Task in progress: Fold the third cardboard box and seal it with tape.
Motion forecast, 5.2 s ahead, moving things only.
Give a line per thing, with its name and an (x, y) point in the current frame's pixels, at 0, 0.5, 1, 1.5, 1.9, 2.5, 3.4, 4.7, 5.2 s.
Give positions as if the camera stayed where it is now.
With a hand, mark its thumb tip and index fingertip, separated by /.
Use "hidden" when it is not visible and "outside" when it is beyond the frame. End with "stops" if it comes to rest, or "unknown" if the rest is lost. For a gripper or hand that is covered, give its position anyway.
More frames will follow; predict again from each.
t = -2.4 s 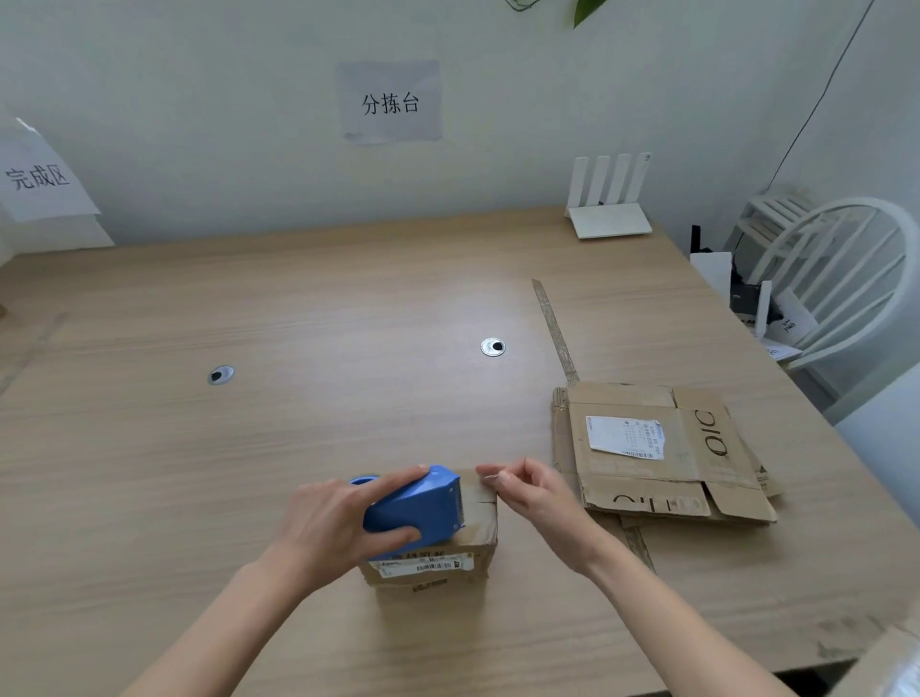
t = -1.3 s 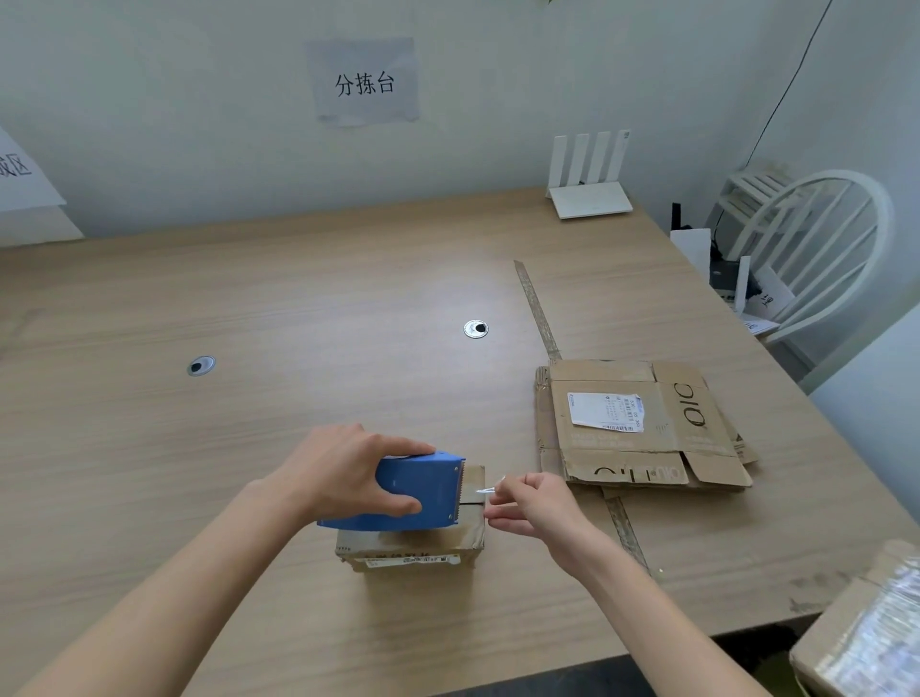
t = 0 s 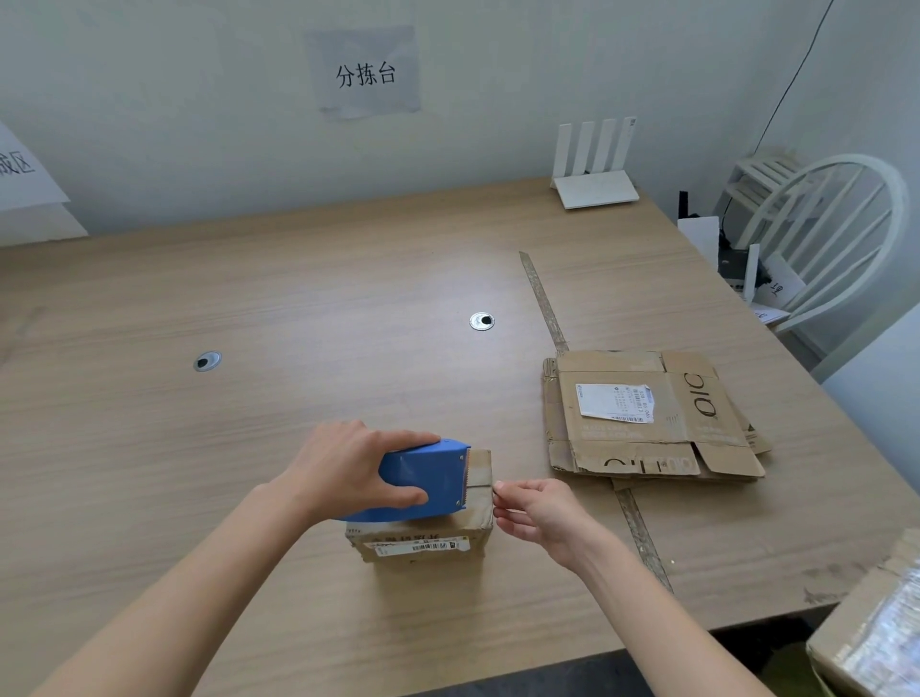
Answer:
blue tape dispenser: (410, 481) (415, 480) (415, 477) (407, 483) (278, 507) (205, 525) (258, 536) (257, 579) (240, 583)
small brown cardboard box: (425, 519) (425, 519) (425, 519) (421, 522) (402, 504) (394, 505) (385, 503) (372, 513) (394, 503)
left hand: (427, 480)/(441, 425) (431, 479)/(446, 426) (429, 481)/(445, 427) (421, 487)/(439, 431) (308, 509)/(327, 461) (238, 526)/(260, 483) (299, 527)/(287, 507) (278, 606)/(273, 537) (367, 483)/(336, 447)
right hand: (492, 489)/(493, 496) (485, 492)/(493, 504) (503, 476)/(508, 446) (435, 529)/(452, 438) (427, 537)/(441, 435) (427, 531)/(427, 431) (320, 504)/(354, 450) (381, 487)/(398, 441) (420, 467)/(431, 419)

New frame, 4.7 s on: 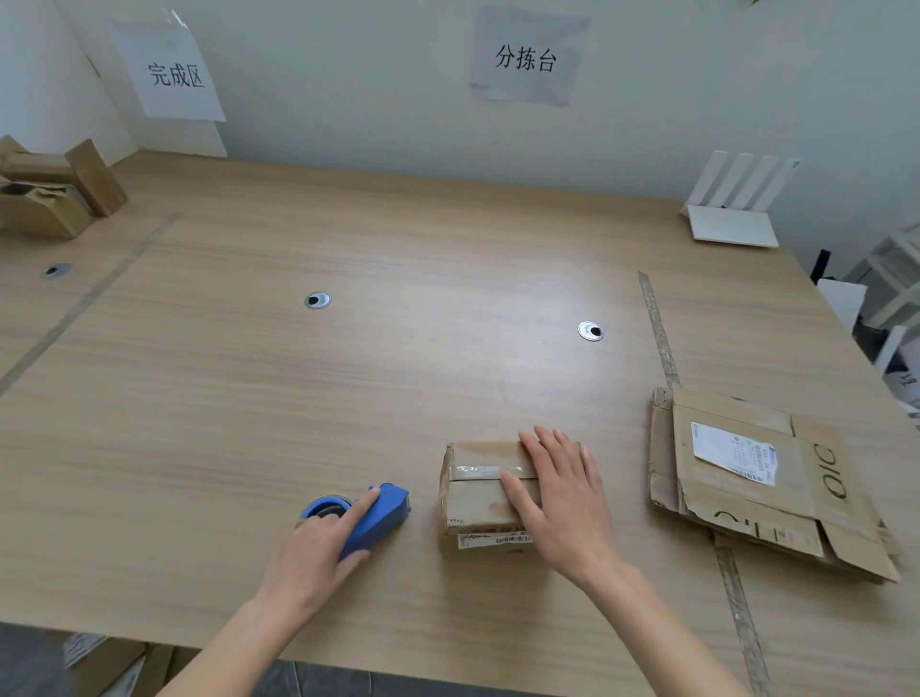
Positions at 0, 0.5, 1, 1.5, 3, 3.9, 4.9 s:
blue tape dispenser: (356, 523) (360, 524) (360, 524) (360, 524) (360, 524) (374, 510) (355, 430)
small brown cardboard box: (497, 494) (514, 491) (511, 490) (508, 492) (502, 464) (495, 445) (495, 445)
left hand: (363, 555)/(373, 487) (494, 463)/(463, 418) (488, 465)/(441, 426) (472, 468)/(441, 455) (520, 518)/(486, 444) (396, 510)/(367, 468) (351, 433)/(372, 369)
right hand: (512, 471)/(524, 429) (542, 462)/(559, 417) (548, 461)/(577, 423) (561, 459)/(552, 470) (541, 417)/(543, 393) (528, 439)/(527, 402) (436, 395)/(421, 366)

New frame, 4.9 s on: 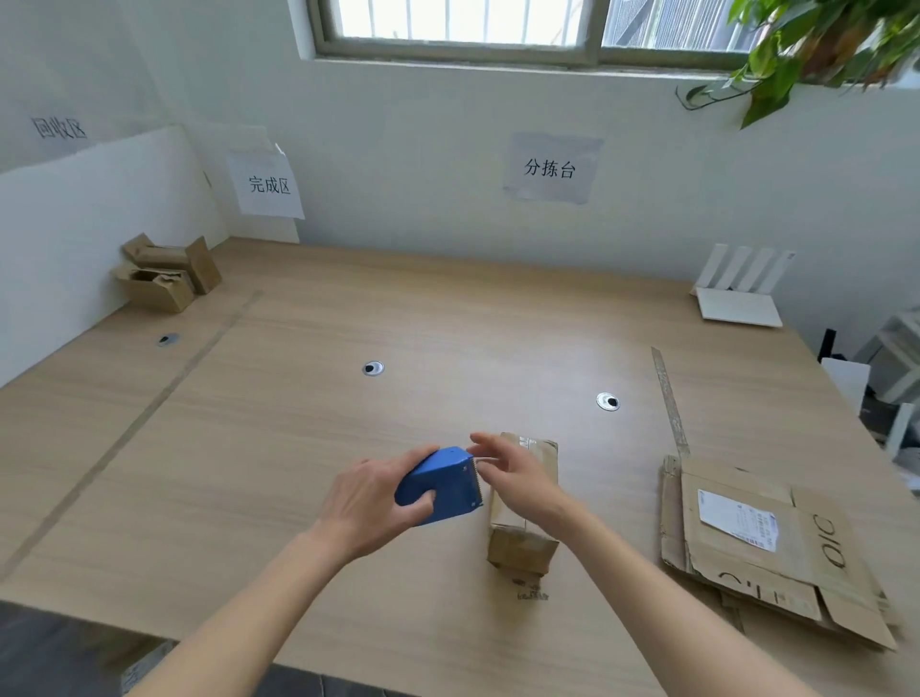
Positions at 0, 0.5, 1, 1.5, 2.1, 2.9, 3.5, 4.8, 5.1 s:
blue tape dispenser: (434, 487) (433, 490) (431, 509) (437, 514) (450, 514) (453, 513) (436, 512) (427, 535) (444, 531)
left hand: (426, 488)/(437, 441) (454, 477)/(456, 448) (454, 495)/(451, 480) (458, 499)/(454, 488) (469, 503)/(465, 489) (473, 503)/(470, 483) (456, 503)/(444, 491) (427, 575)/(426, 530) (455, 525)/(441, 500)
right hand: (481, 462)/(469, 438) (488, 476)/(479, 479) (570, 523)/(564, 520) (566, 532)/(564, 526) (563, 534)/(557, 521) (501, 503)/(518, 457) (515, 512)/(537, 469) (487, 527)/(525, 480) (491, 534)/(522, 472)

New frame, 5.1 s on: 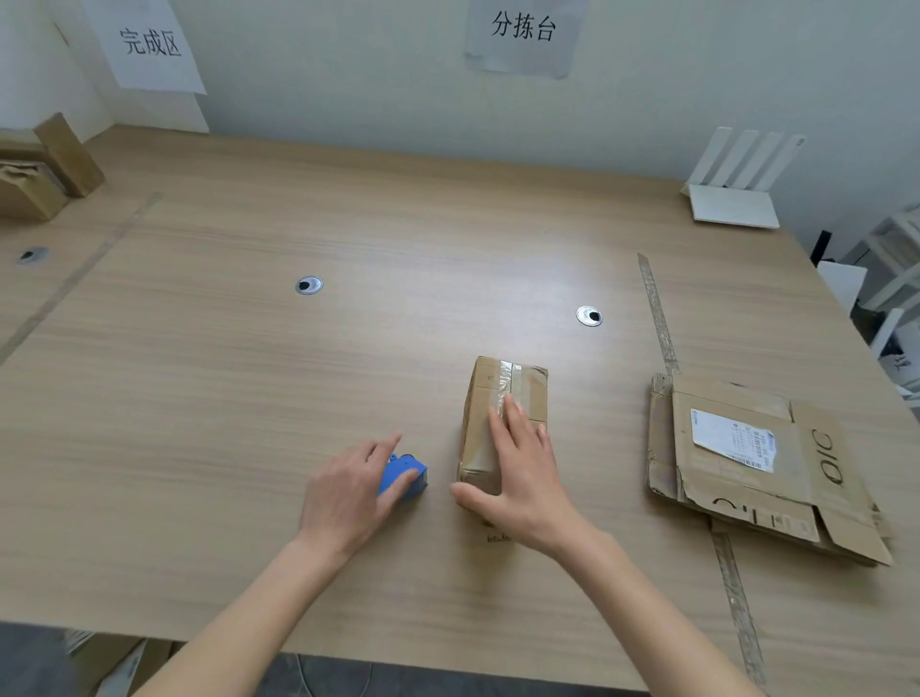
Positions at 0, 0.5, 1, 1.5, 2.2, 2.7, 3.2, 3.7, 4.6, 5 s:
blue tape dispenser: (394, 479) (364, 481) (364, 481) (364, 481) (364, 481) (364, 481) (364, 481) (364, 481) (371, 468) (370, 359)
small brown cardboard box: (503, 425) (507, 431) (490, 428) (500, 427) (507, 418) (523, 420) (510, 404) stops
left hand: (409, 469)/(391, 438) (488, 478)/(494, 439) (476, 477)/(469, 438) (494, 476)/(489, 440) (478, 439)/(480, 393) (504, 459)/(484, 379) (508, 473)/(479, 395) (514, 453)/(502, 401) (409, 482)/(391, 441) (389, 367)/(390, 325)
right hand: (453, 479)/(492, 400) (510, 477)/(504, 429) (541, 482)/(524, 432) (550, 471)/(537, 431) (535, 480)/(537, 407) (588, 448)/(536, 398) (555, 418)/(528, 389) (541, 430)/(531, 383) (469, 412)/(470, 375) (439, 351)/(442, 320)

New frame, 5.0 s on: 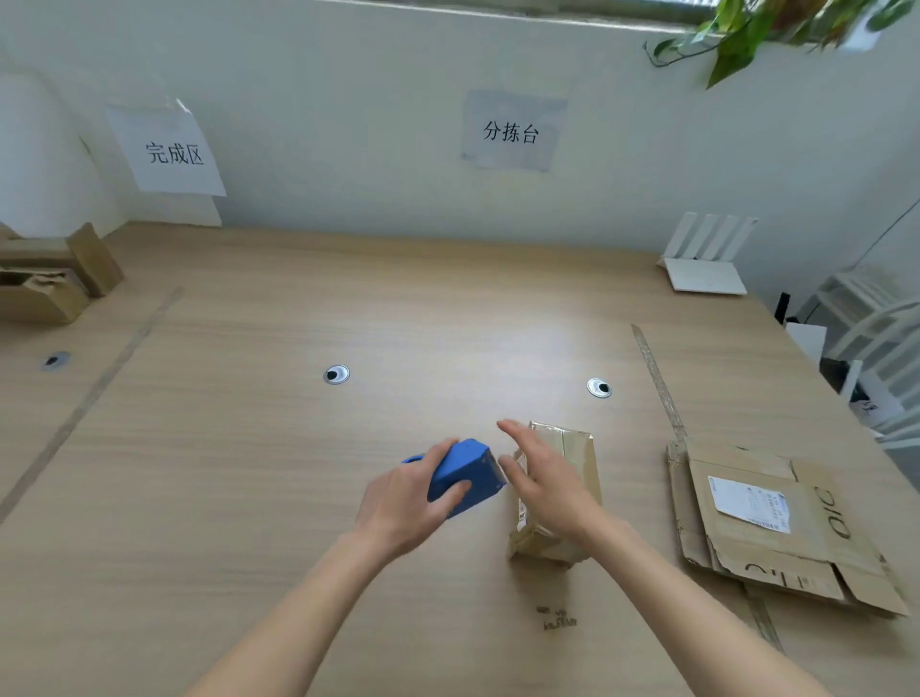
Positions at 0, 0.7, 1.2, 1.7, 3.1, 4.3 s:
blue tape dispenser: (457, 477) (549, 429) (511, 523) (491, 519) (503, 530) (512, 525)
small brown cardboard box: (555, 492) (555, 492) (555, 492) (555, 492) (551, 482) (550, 472)
left hand: (463, 476)/(454, 434) (544, 436)/(537, 385) (520, 520)/(515, 482) (508, 511)/(498, 478) (525, 520)/(505, 489) (530, 516)/(498, 500)
right hand: (502, 456)/(497, 423) (562, 420)/(556, 420) (625, 531)/(621, 531) (624, 541)/(625, 522) (544, 517)/(558, 464) (541, 524)/(557, 466)

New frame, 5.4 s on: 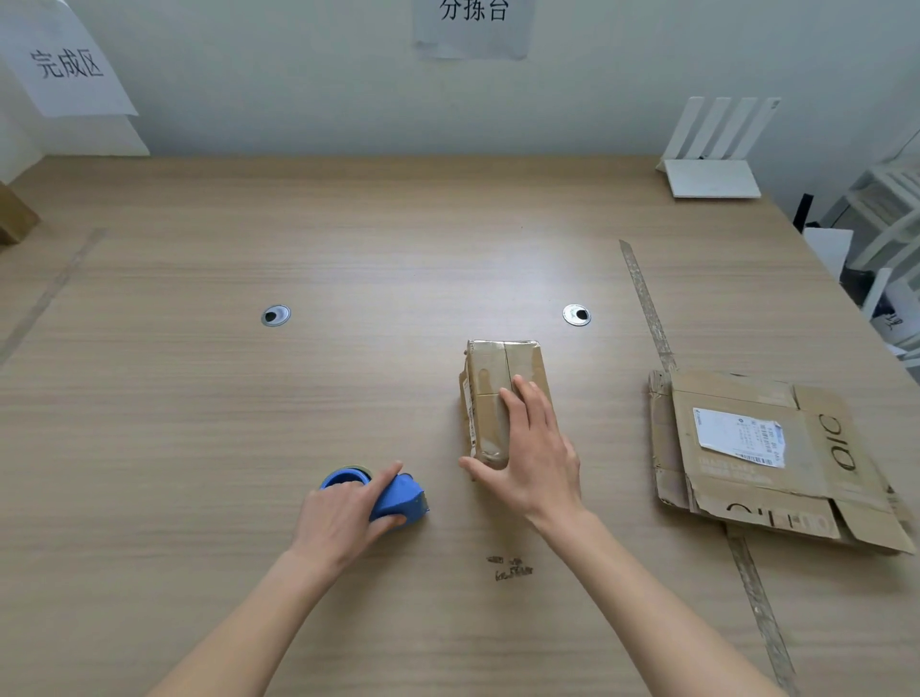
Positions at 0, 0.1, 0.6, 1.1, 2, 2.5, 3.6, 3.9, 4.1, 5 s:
small brown cardboard box: (505, 404) (502, 403) (508, 408) (507, 407) (503, 394) (504, 394) (507, 388) (501, 386) (490, 383) (505, 370)
left hand: (401, 510)/(398, 456) (409, 515)/(401, 457) (501, 455)/(505, 411) (498, 464)/(501, 430) (476, 443)/(479, 403) (475, 445)/(477, 403) (476, 438)/(484, 401) (479, 443)/(483, 406) (469, 443)/(473, 405) (483, 425)/(488, 395)
right hand: (462, 458)/(505, 388) (461, 459)/(501, 381) (531, 453)/(529, 405) (532, 468)/(526, 421) (539, 443)/(541, 408) (539, 443)/(541, 402) (528, 467)/(554, 422) (512, 457)/(549, 420) (504, 455)/(534, 412) (534, 403)/(541, 369)

